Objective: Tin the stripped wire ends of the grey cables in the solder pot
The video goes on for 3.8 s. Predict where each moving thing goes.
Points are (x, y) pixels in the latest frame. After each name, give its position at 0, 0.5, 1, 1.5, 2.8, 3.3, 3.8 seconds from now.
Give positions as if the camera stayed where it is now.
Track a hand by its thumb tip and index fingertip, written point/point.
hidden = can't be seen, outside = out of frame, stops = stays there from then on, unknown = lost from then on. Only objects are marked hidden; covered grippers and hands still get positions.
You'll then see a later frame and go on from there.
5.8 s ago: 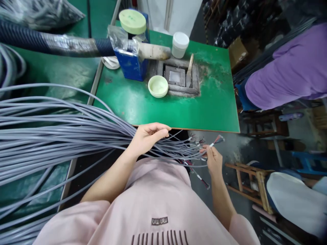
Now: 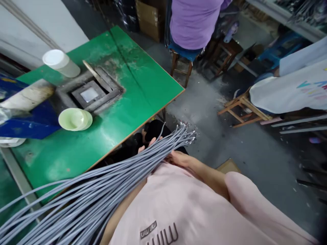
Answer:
bundle of long grey cables: hidden (150, 169) (150, 163) (140, 163) (68, 220) outside outside

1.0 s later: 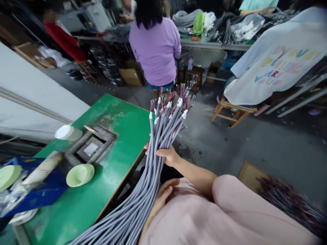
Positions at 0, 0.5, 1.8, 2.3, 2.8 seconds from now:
bundle of long grey cables: (143, 194) (139, 198) outside outside outside
right hand: (156, 154)/(149, 145) (156, 164)/(149, 153) (179, 181)/(171, 161) unknown

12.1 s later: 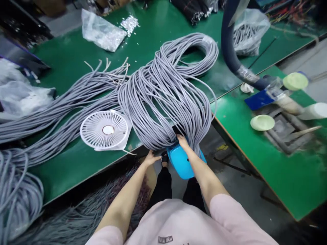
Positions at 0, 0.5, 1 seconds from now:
left hand: (163, 157)/(158, 149) (164, 158)/(164, 154) (163, 161)/(165, 160)
right hand: (175, 135)/(174, 135) (163, 146)/(160, 146) (174, 168)/(170, 172)

